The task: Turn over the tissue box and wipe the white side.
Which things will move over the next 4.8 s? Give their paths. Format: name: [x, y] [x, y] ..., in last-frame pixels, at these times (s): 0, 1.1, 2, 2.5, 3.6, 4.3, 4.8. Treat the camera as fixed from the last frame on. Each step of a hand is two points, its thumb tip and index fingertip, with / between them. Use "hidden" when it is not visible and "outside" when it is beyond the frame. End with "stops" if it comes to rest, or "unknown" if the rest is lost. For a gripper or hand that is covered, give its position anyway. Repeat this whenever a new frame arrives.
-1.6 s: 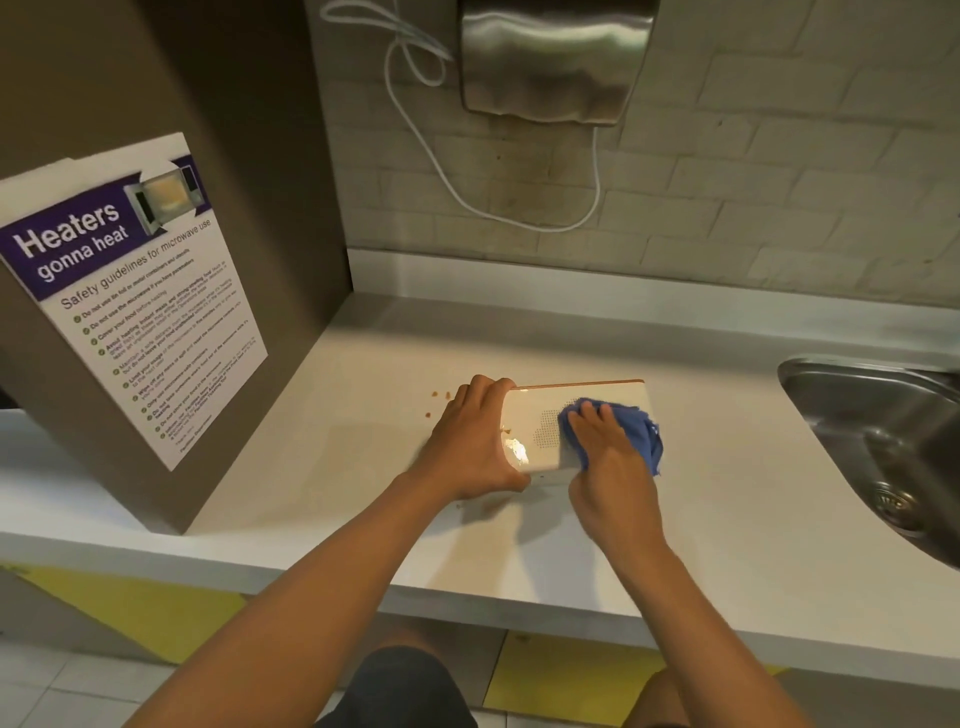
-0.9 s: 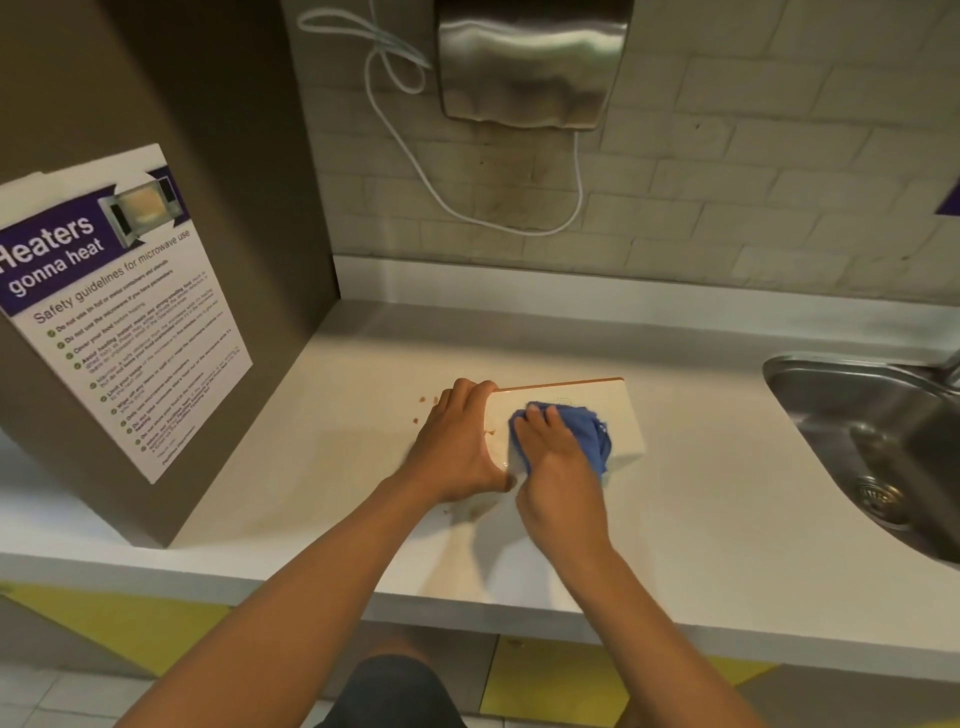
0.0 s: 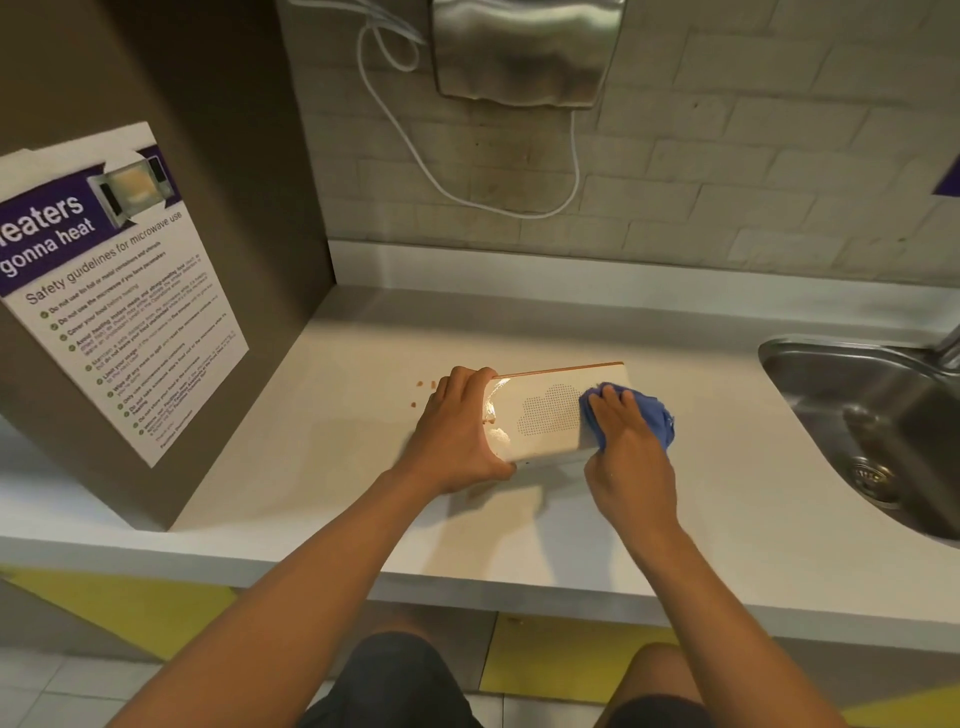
blue cleaning cloth: [633, 416] [582, 407] [621, 385] [542, 434] [534, 406] [527, 417] [533, 447]
left hand: [513, 469]/[498, 380] [515, 466]/[496, 379] [515, 480]/[477, 382] [518, 476]/[481, 392] [515, 459]/[484, 393] [507, 456]/[473, 386] [509, 456]/[474, 387]
right hand: [611, 449]/[594, 404] [544, 437]/[536, 389] [586, 395]/[569, 376] [511, 474]/[492, 416] [500, 439]/[488, 387] [483, 436]/[472, 400] [501, 473]/[478, 443]

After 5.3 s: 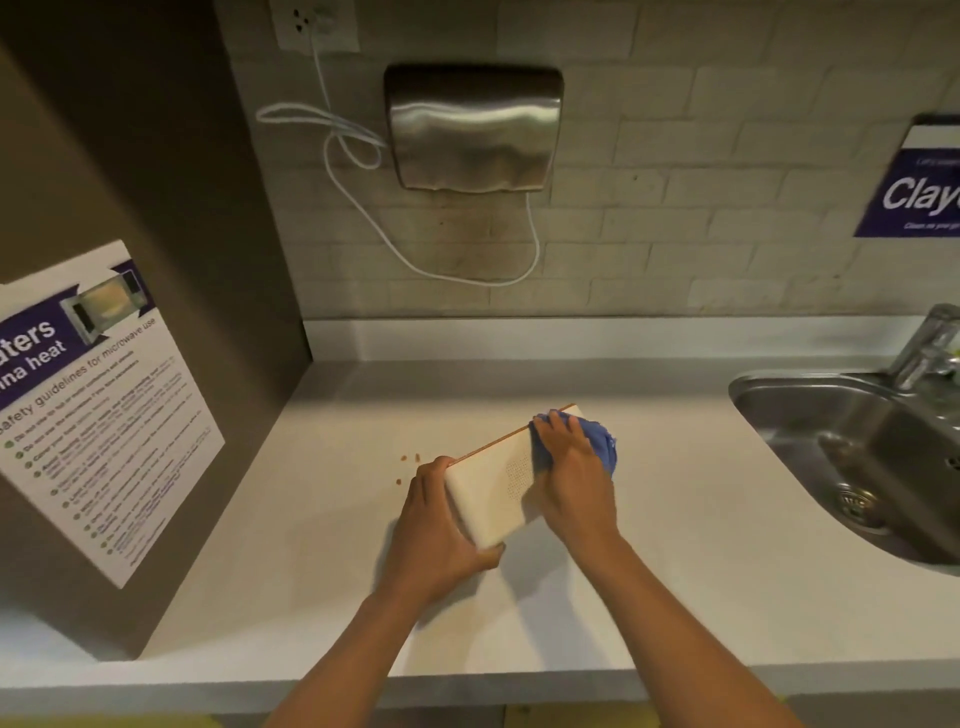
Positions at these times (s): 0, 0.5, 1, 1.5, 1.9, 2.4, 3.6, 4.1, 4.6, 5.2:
white tissue box with wooden lid: [516, 477] [525, 474] [535, 463] [533, 458] [519, 460] [533, 455] [560, 455] stops
blue cleaning cloth: [585, 444] [542, 492] [528, 441] [553, 435] [580, 444] [603, 446] [638, 464] [612, 461] stops
left hand: [509, 551]/[461, 468] [517, 543]/[461, 468] [524, 514]/[502, 421] [542, 515]/[537, 407] [505, 518]/[500, 382] [522, 512]/[504, 404] [557, 500]/[537, 398] [560, 493]/[528, 392] [562, 494]/[530, 395] [560, 485]/[522, 391]
right hand: [549, 461]/[534, 423] [517, 509]/[490, 474] [533, 475]/[514, 410] [524, 516]/[537, 398] [539, 518]/[553, 407] [567, 500]/[575, 404] [629, 483]/[632, 429] [626, 495]/[610, 432] [613, 500]/[591, 438] [616, 494]/[590, 437]

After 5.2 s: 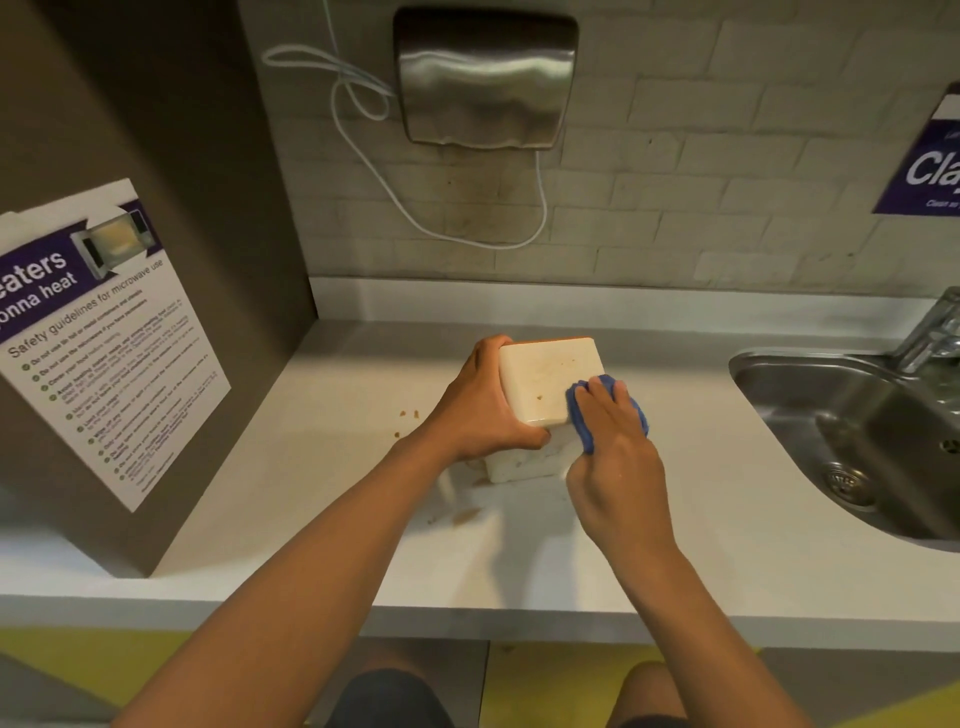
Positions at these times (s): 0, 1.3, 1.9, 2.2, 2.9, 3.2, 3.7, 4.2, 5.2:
white tissue box with wooden lid: [546, 405] [546, 405] [545, 405] [539, 407] [535, 402] [540, 407] [541, 407] [537, 405] [505, 374]
blue cleaning cloth: [605, 411] [597, 415] [604, 405] [573, 369] [569, 375] [602, 365] [595, 365] [588, 354] [628, 424]
left hand: [549, 438]/[517, 347] [548, 434]/[516, 344] [547, 440]/[517, 346] [548, 445]/[515, 349] [546, 433]/[512, 351] [551, 444]/[522, 351] [556, 442]/[521, 349] [556, 438]/[520, 348] [489, 371]/[429, 348]
right hand: [601, 447]/[580, 392] [580, 455]/[557, 393] [605, 439]/[578, 383] [591, 384]/[574, 364] [541, 413]/[516, 382] [573, 382]/[552, 364] [582, 380]/[562, 371] [552, 362]/[532, 350] [641, 421]/[655, 380]

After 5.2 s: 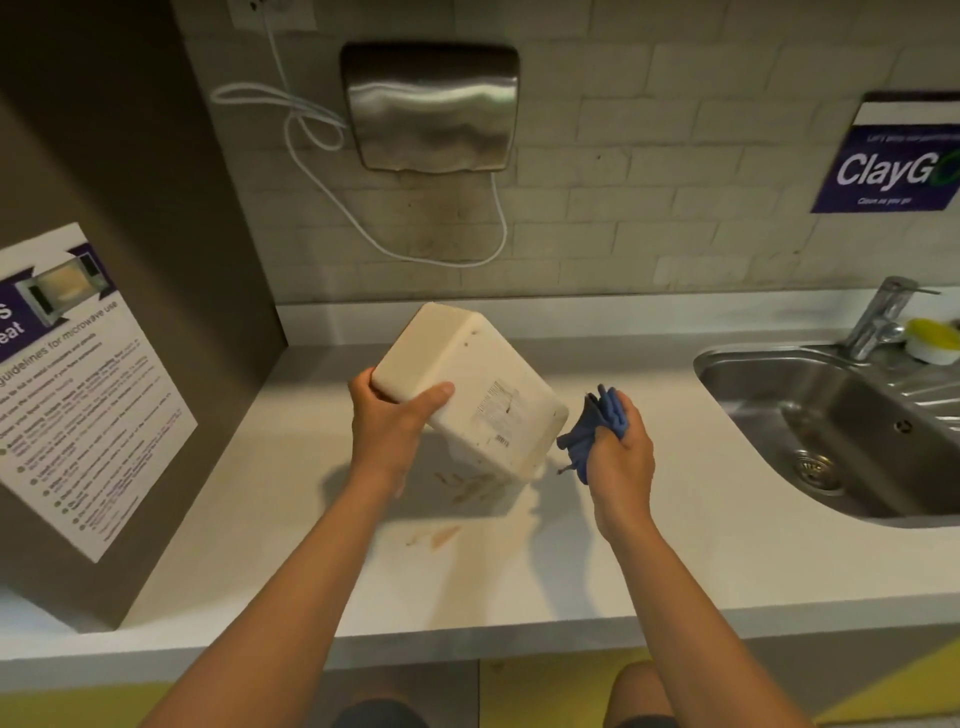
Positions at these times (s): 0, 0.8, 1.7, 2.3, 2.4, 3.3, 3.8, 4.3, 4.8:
white tissue box with wooden lid: [470, 392] [456, 413] [451, 413] [453, 400] [445, 398] [454, 391] [448, 397] [470, 420] [473, 421]
blue cleaning cloth: [593, 431] [475, 411] [475, 435] [490, 428] [468, 447] [486, 397] [480, 387] [518, 460] [512, 453]
left hand: [452, 390]/[395, 371] [420, 421]/[373, 417] [423, 418]/[368, 413] [425, 409]/[370, 403] [421, 404]/[365, 398] [460, 412]/[378, 390] [462, 419]/[382, 391] [487, 439]/[409, 405] [496, 401]/[420, 399]
right hand: [605, 428]/[615, 386] [456, 447]/[449, 379] [477, 477]/[452, 411] [464, 468]/[462, 398] [447, 489]/[446, 416] [468, 427]/[478, 362] [479, 430]/[469, 357] [518, 489]/[519, 427] [509, 483]/[510, 419]

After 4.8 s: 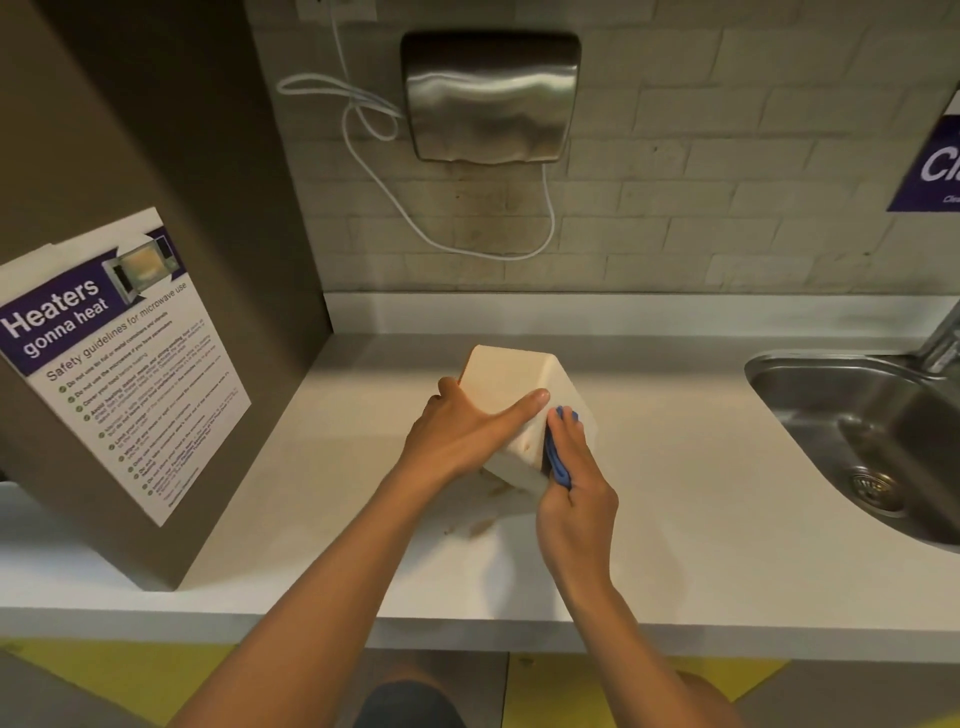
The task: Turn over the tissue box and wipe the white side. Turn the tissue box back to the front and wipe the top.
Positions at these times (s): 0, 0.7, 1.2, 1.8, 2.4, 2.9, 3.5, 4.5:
white tissue box with wooden lid: [521, 414] [512, 417] [512, 423] [541, 403] [533, 409] [523, 441] [485, 466] [488, 464]
blue cleaning cloth: [558, 449] [543, 481] [551, 477] [567, 473] [532, 517] [604, 479] [568, 493] [558, 527]
left hand: [547, 395]/[466, 389] [518, 393]/[449, 380] [520, 405]/[452, 385] [526, 441]/[458, 365] [495, 499]/[459, 383] [458, 513]/[462, 440] [445, 541]/[399, 417] [443, 515]/[413, 411]
right hand: [554, 478]/[558, 414] [550, 522]/[530, 467] [552, 510]/[539, 452] [570, 460]/[602, 420] [549, 505]/[554, 456] [617, 468]/[612, 434] [579, 480]/[566, 448] [590, 533]/[569, 503]

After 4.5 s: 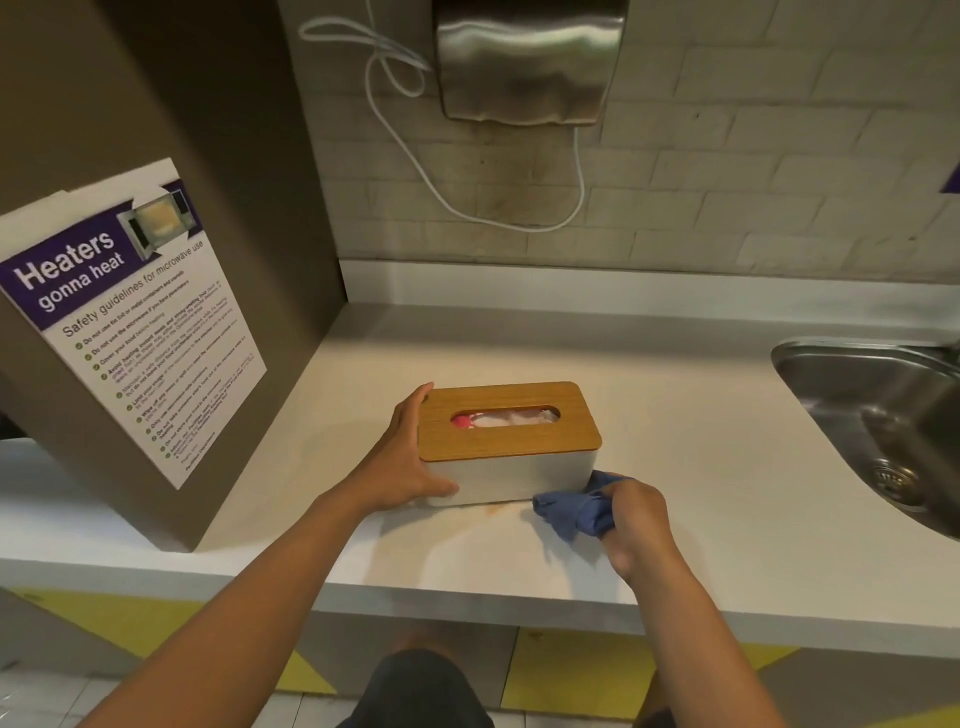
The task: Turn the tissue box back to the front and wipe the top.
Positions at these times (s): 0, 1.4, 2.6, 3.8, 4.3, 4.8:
white tissue box with wooden lid: [509, 441] [495, 426] [501, 424] [495, 413] stops
blue cleaning cloth: [579, 507] [579, 438] [503, 442] [564, 405] [567, 386] [477, 380]
left hand: [461, 490]/[433, 384] [424, 424]/[410, 401] [428, 422]/[421, 397] [453, 407]/[441, 387] stops
right hand: [611, 515]/[591, 484] [575, 469]/[547, 445] [486, 466]/[465, 459] [574, 403]/[565, 410] [534, 385]/[527, 384] [475, 391]/[455, 395]

